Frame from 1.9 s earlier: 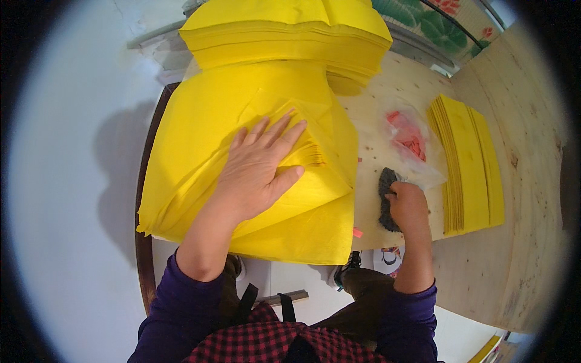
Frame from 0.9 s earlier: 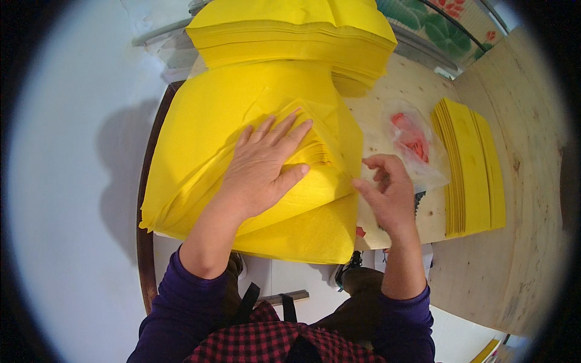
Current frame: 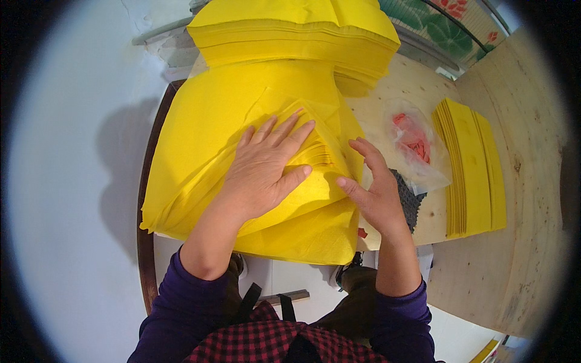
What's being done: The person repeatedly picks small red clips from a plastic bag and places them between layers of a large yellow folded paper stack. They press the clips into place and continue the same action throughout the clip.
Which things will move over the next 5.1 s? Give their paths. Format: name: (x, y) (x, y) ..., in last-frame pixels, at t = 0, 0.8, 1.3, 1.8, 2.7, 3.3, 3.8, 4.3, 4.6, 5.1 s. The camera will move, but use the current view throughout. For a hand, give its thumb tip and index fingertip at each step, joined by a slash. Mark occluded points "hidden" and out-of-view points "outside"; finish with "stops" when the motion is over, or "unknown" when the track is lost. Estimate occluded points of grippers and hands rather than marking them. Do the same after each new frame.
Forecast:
right hand: (334, 186)/(355, 142) (330, 187)/(356, 138) (329, 186)/(354, 135) (332, 187)/(358, 134) (332, 193)/(353, 139) (335, 195)/(352, 141) (347, 221)/(346, 194) (431, 158)/(430, 152) (419, 150)/(419, 147) (416, 147)/(411, 137)

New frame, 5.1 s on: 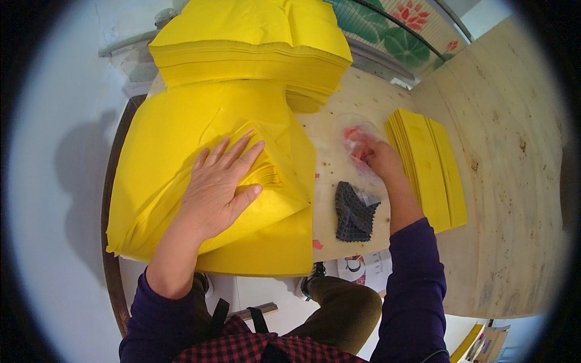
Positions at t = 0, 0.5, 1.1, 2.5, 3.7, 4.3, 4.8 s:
small red paper strip: hidden (375, 153) (333, 222) (303, 248) stops
right hand: (369, 157)/(363, 147) (379, 154)/(380, 149) (347, 223)/(346, 217) (311, 216)/(322, 180) (293, 222)/(304, 159) (292, 224)/(304, 159) (292, 216)/(304, 156)

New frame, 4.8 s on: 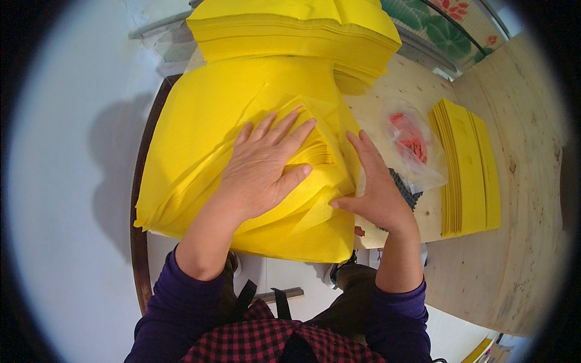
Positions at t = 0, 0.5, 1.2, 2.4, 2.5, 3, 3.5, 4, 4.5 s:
right hand: (335, 199)/(351, 137) (329, 190)/(348, 134) (387, 198)/(394, 192) (364, 181)/(374, 166) (342, 181)/(357, 151) (335, 209)/(355, 144) (345, 176)/(362, 137) (327, 181)/(352, 136) (328, 184)/(355, 132)

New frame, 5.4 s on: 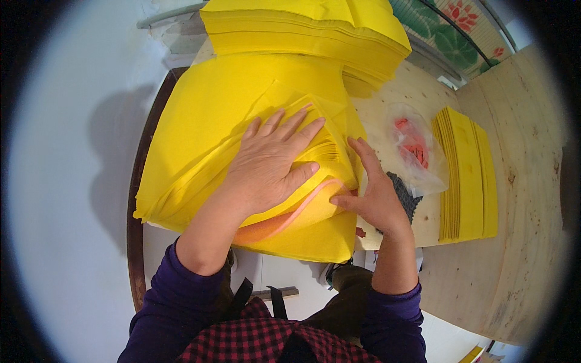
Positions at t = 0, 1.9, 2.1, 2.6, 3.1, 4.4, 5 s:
right hand: (333, 199)/(352, 141) (327, 182)/(358, 134) (328, 191)/(356, 138) (331, 184)/(357, 137) (330, 181)/(357, 135) stops

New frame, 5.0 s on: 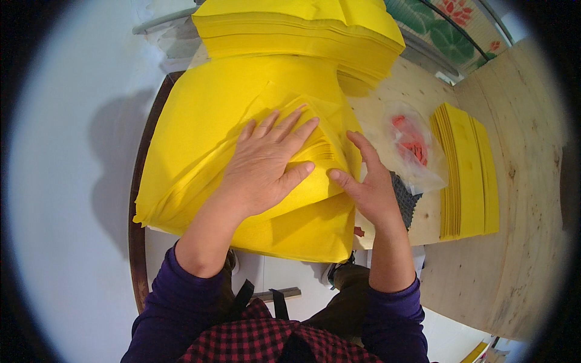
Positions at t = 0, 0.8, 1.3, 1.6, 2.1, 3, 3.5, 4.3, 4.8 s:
right hand: (328, 178)/(352, 134) (327, 180)/(349, 136) (330, 188)/(361, 130) (327, 186)/(354, 134) (323, 182)/(351, 134) (390, 166)/(391, 171) (383, 191)/(390, 194) (377, 182)/(387, 177) (323, 193)/(348, 143)

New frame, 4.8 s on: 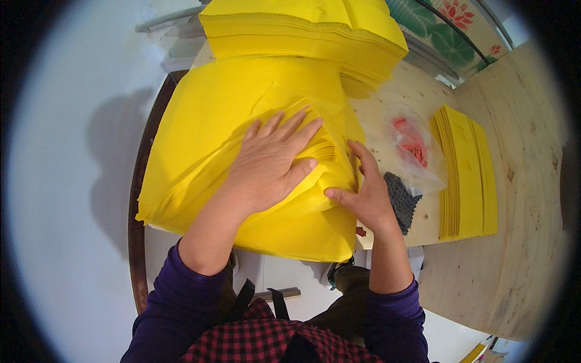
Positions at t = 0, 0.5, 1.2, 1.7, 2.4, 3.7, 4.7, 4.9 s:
small red paper strip: hidden hidden hidden hidden hidden (383, 205) (375, 221) (379, 229)
right hand: (326, 194)/(351, 145) (338, 175)/(359, 137) (328, 194)/(355, 139) (410, 166)/(414, 152) (412, 151)/(410, 142) (393, 206)/(391, 201) (375, 221)/(376, 220) (383, 224)/(389, 220)

